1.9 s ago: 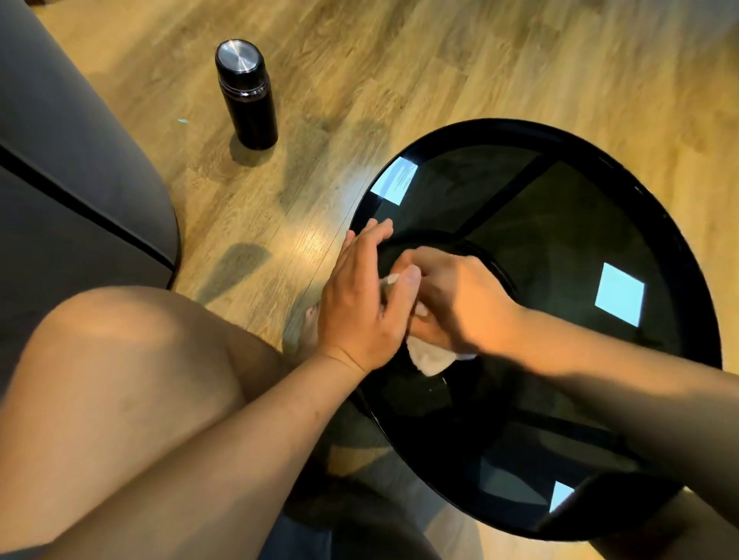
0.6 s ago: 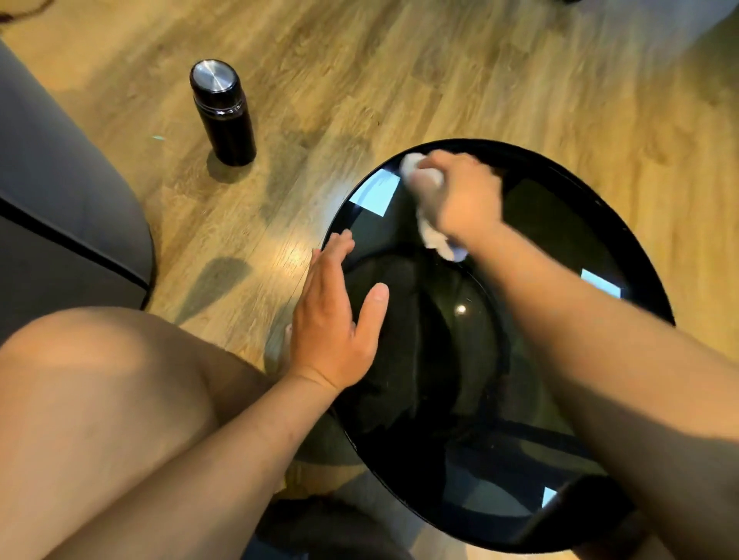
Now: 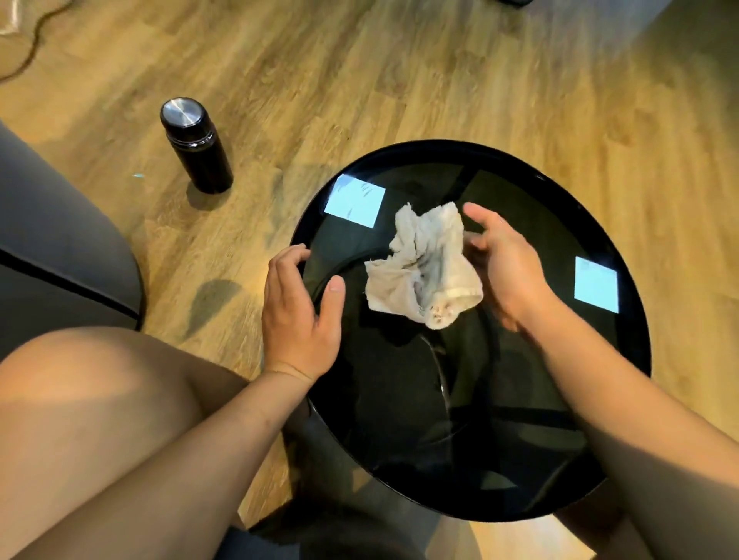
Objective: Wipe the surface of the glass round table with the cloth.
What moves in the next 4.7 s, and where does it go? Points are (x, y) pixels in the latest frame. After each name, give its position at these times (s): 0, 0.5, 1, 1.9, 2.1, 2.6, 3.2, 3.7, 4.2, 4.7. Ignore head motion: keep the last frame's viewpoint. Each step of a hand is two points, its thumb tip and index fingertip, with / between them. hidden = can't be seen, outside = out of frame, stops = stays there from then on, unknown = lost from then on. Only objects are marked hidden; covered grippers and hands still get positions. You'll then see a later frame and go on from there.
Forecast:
white cleaning cloth: (424, 268) (432, 275) (337, 204) (345, 281) (347, 339) (469, 136) (352, 404) (378, 437) (312, 235) (476, 145)
left hand: (333, 277)/(309, 256) (333, 279)/(311, 257) (328, 279)/(313, 258) (322, 275)/(308, 252) (325, 278)/(312, 251) (325, 278)/(311, 254) (306, 271)/(297, 263) (302, 294)/(284, 272) (283, 229)/(303, 228) (298, 222)/(303, 218)
right hand: (472, 229)/(464, 212) (455, 260)/(472, 223) (356, 231)/(348, 195) (343, 337)/(324, 302) (362, 373)/(340, 345) (475, 161)/(483, 136) (396, 461)/(369, 417) (389, 486)/(376, 439) (316, 244)/(312, 208) (472, 160)/(490, 141)

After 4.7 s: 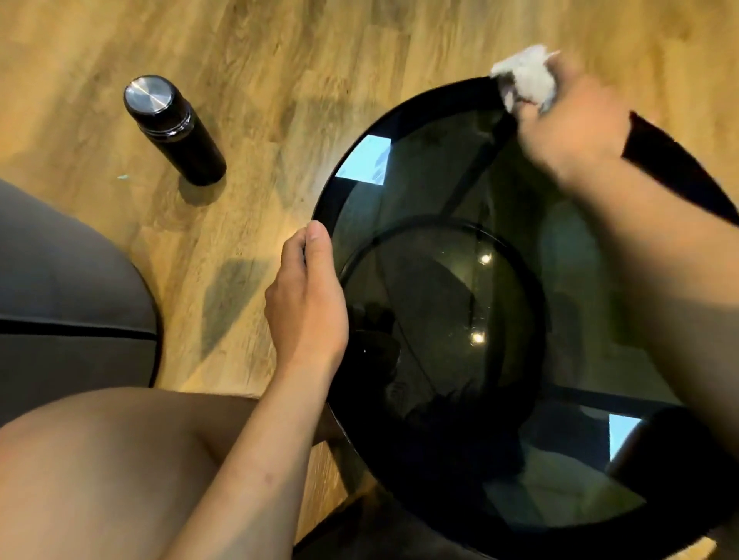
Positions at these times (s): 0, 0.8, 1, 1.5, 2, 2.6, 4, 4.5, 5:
white cleaning cloth: (527, 79) outside (726, 341) (365, 452) outside (512, 509) (281, 166) (273, 323) (284, 320)
left hand: (309, 233)/(314, 220) (297, 239)/(306, 238) (296, 254)/(301, 238) (306, 303)/(312, 294) (442, 388)/(441, 379) (512, 461)/(499, 445) (267, 320)/(268, 314) (262, 312)/(263, 308) (393, 349)/(349, 303)
right hand: (524, 101)/(546, 70) (725, 255)/outside (703, 382)/outside (381, 505)/(374, 427) outside (612, 461)/(472, 397) (271, 156)/(321, 168) (265, 306)/(288, 286) (297, 324)/(315, 309)

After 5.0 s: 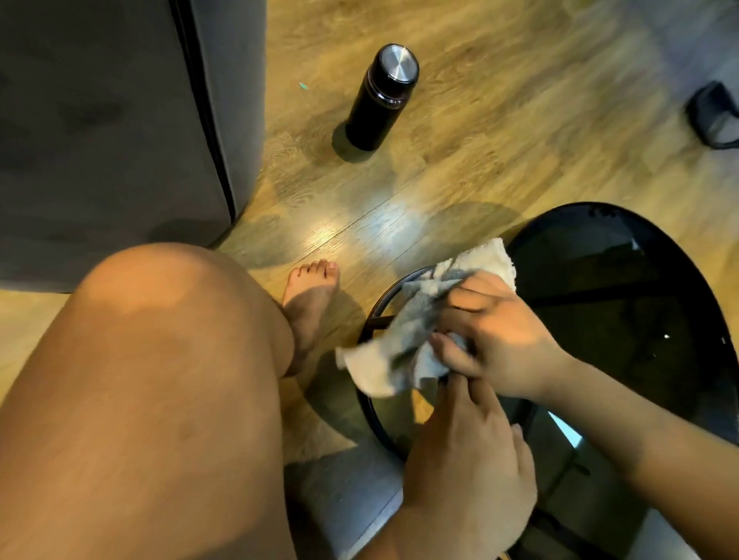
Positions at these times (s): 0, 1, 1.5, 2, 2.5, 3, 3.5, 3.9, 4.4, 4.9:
white cleaning cloth: (421, 318) (656, 244) (725, 377) outside outside outside outside outside (483, 536) outside
left hand: (538, 418)/(496, 351) (601, 378)/(601, 321) (616, 385)/(602, 322) (611, 384)/(597, 322) (609, 380)/(599, 320) (601, 378)/(599, 319) (603, 377)/(599, 320) (603, 378)/(599, 320) (556, 396)/(559, 342) (531, 319)/(483, 291)
right hand: (437, 331)/(449, 329) (693, 236)/(666, 256) outside/(734, 413) outside/(724, 380) outside/(724, 477) (716, 552)/outside outside outside (511, 547)/(494, 518) outside

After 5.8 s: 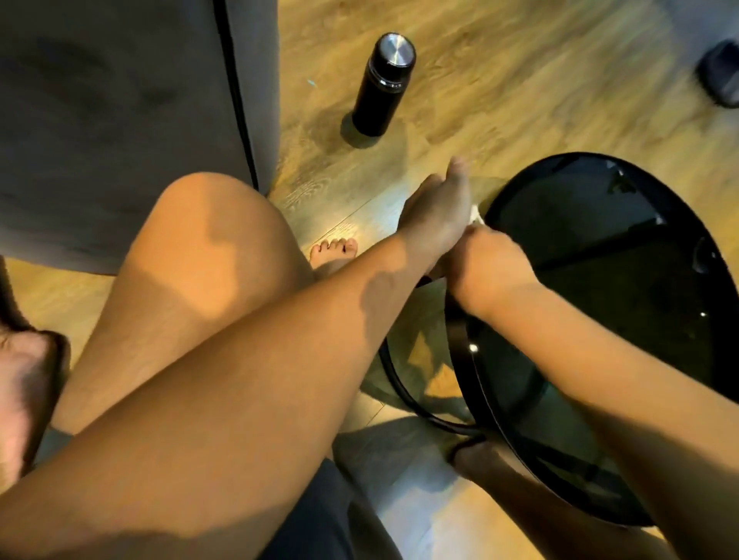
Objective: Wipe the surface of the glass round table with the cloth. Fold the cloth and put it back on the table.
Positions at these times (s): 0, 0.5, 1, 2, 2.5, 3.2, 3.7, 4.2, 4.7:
white cleaning cloth: (475, 216) (558, 526) outside outside outside outside outside outside outside
left hand: (460, 158)/(458, 193) (578, 414)/(564, 473) outside/(596, 492) (611, 505)/(626, 508) (586, 473)/(603, 485) (613, 539)/(638, 545) outside (648, 550)/(656, 549) outside
right hand: (460, 259)/(453, 251) (582, 492)/(582, 485) outside/(653, 513) outside outside/(671, 549) outside/(636, 546) (612, 556)/(645, 527) outside outside

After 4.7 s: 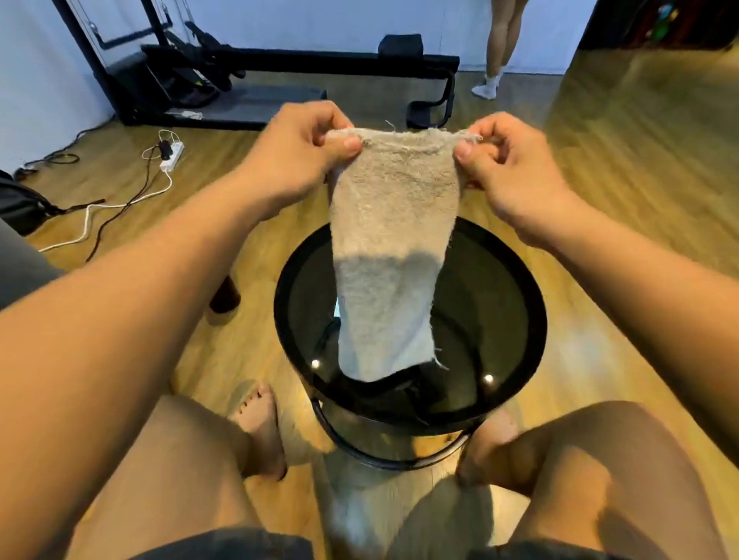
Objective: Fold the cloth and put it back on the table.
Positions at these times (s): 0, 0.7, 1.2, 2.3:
white cleaning cloth: (390, 248) (401, 359) (401, 342) (659, 374)
left hand: (356, 137)/(355, 145) (375, 372)/(368, 384) (360, 373)/(374, 356) (624, 356)/(612, 338)
right hand: (458, 140)/(461, 144) (440, 376)/(444, 381) (426, 385)/(419, 365) (697, 392)/(719, 383)

